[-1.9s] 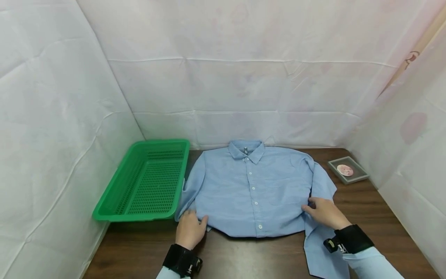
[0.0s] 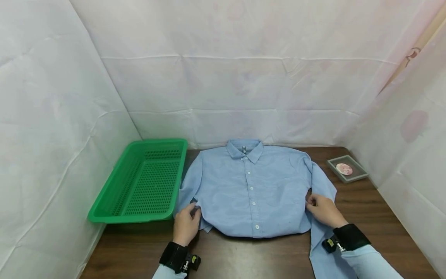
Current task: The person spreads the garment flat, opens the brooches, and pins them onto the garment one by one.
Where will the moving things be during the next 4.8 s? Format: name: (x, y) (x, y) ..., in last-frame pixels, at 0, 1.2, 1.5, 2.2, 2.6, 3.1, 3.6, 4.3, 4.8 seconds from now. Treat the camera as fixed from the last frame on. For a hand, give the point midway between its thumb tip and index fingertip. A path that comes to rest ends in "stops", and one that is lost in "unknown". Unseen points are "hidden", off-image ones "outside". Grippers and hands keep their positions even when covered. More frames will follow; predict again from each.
light blue button-up shirt: (252, 195) (252, 194) (250, 195) (250, 194) (251, 196) (251, 197) (251, 197) (251, 196) (252, 205)
left hand: (196, 208) (188, 197) (187, 193) (188, 187) (200, 193) (198, 214) (198, 241) (192, 200) (187, 201)
right hand: (309, 208) (316, 194) (317, 192) (321, 198) (321, 199) (319, 212) (327, 228) (327, 204) (326, 202)

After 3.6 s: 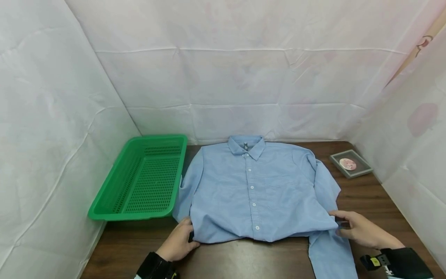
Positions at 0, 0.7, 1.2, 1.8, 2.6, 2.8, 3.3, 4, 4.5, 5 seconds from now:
light blue button-up shirt: (253, 195) (253, 194) (254, 202) (255, 213) stops
left hand: (200, 240) (193, 198) (188, 199) (195, 245) (192, 264) (199, 246) (226, 201) (225, 197) (227, 195) (265, 201)
right hand: (331, 225) (332, 201) (331, 199) (322, 227) (325, 241) (326, 228) (293, 194) (288, 193) (287, 191) (322, 197)

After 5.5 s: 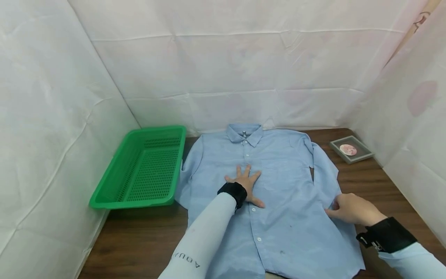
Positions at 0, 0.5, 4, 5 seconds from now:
right hand: (333, 217) (329, 225) unknown

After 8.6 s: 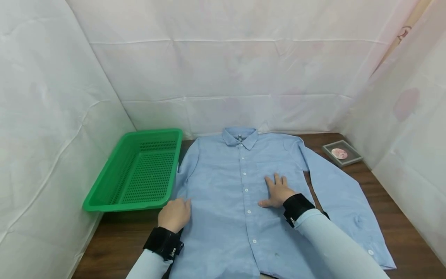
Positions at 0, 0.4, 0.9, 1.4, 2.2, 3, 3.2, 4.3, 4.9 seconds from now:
left hand: (186, 209) (178, 214) (179, 213) (180, 209) (180, 202) (182, 200) (181, 196) (158, 158) (164, 174)

